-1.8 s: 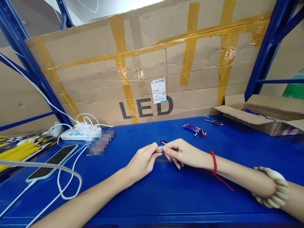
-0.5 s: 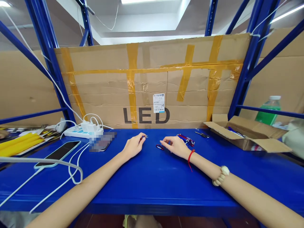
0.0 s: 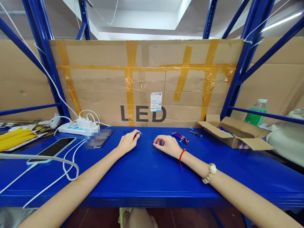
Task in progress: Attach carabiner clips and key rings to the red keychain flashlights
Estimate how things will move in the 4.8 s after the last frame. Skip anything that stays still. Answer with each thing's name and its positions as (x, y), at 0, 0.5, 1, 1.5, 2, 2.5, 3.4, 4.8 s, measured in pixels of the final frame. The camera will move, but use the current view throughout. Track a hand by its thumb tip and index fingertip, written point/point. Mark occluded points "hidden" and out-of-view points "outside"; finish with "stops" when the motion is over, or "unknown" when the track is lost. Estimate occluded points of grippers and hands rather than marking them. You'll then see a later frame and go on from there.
right hand: (155, 144)/(155, 144) (157, 144)/(155, 144) (158, 143)/(156, 143) (158, 141)/(156, 142) (156, 142)/(159, 144) (156, 143)/(160, 145) (157, 143)/(161, 148) (153, 142)/(155, 142)

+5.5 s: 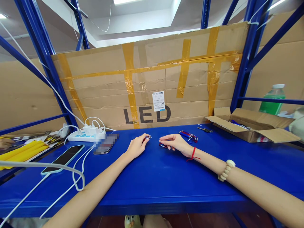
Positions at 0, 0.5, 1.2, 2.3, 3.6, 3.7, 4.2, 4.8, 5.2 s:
red keychain flashlight with key ring: (147, 138) (147, 138) (147, 138) (149, 139) (153, 143) stops
left hand: (148, 139)/(151, 137) (148, 139)/(151, 138) (148, 139)/(151, 138) (151, 140)/(154, 139) (155, 143)/(158, 142) stops
right hand: (160, 142)/(158, 140) (160, 139)/(160, 143) (160, 140)/(159, 143) (160, 142)/(157, 143) (159, 144)/(158, 148) (161, 143)/(159, 147) (158, 148)/(157, 148) (158, 147)/(156, 147) (158, 148)/(157, 149)

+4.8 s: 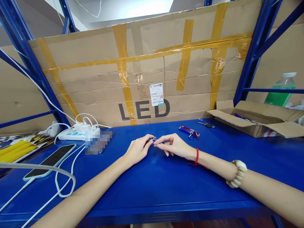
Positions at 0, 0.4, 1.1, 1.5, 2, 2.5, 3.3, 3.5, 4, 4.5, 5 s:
right hand: (156, 145)/(153, 145) (155, 147)/(155, 148) (155, 146)/(154, 150) (159, 147)/(154, 150) (155, 144)/(156, 148) (158, 137)/(168, 153) (158, 139)/(155, 137) (158, 138)/(155, 136) (158, 136)/(157, 135) (162, 131)/(174, 141) (159, 145)/(165, 154)

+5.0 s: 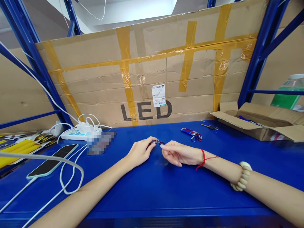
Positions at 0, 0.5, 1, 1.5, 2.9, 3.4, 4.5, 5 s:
right hand: (161, 147)/(168, 156) (161, 160)/(154, 167) (160, 160)/(154, 167) (163, 167)/(166, 172) (163, 171)/(159, 173) (161, 170)/(158, 175) (162, 167)/(160, 173) (164, 174)/(156, 174)

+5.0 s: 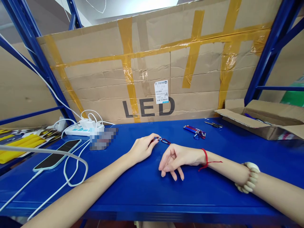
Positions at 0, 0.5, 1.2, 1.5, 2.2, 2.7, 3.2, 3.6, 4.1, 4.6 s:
red keychain flashlight with key ring: (155, 139) (154, 139) (155, 139) (155, 139) (154, 137) (155, 137) (157, 139) (159, 144) (163, 150) (163, 150)
left hand: (157, 140)/(161, 138) (157, 140)/(160, 138) (156, 139)/(159, 138) (156, 139)/(160, 138) (155, 137)/(158, 135) (155, 138)/(159, 137) (157, 141)/(161, 140) (159, 145)/(161, 147) (163, 150)/(164, 154) (163, 150)/(164, 155)
right hand: (166, 171)/(158, 171) (165, 173)/(165, 173) (159, 147)/(163, 141) (159, 144)/(162, 141) (161, 137)/(161, 134) (162, 139)/(161, 139) (161, 140)/(162, 138) (162, 144)/(165, 145) (166, 151)/(169, 152) (166, 150)/(169, 155)

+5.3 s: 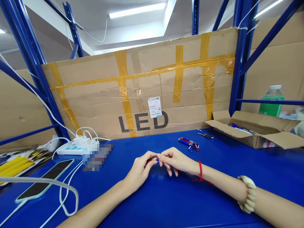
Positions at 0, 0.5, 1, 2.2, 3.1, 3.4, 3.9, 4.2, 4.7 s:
red keychain flashlight with key ring: (153, 159) (151, 154) (155, 159) (156, 168) (156, 159) (156, 163) (155, 159) (152, 156) (154, 158)
left hand: (156, 159)/(159, 161) (154, 154)/(158, 155) (156, 159)/(161, 161) (159, 168)/(159, 171) (158, 160)/(162, 165) (158, 163)/(162, 166) (155, 160)/(162, 159) (153, 156)/(159, 153) (155, 158)/(161, 159)
right hand: (155, 156)/(160, 166) (159, 155)/(159, 152) (160, 158)/(162, 159) (162, 167)/(168, 173) (162, 159)/(165, 166) (162, 160)/(165, 166) (156, 157)/(162, 169) (155, 153)/(157, 164) (159, 158)/(160, 157)

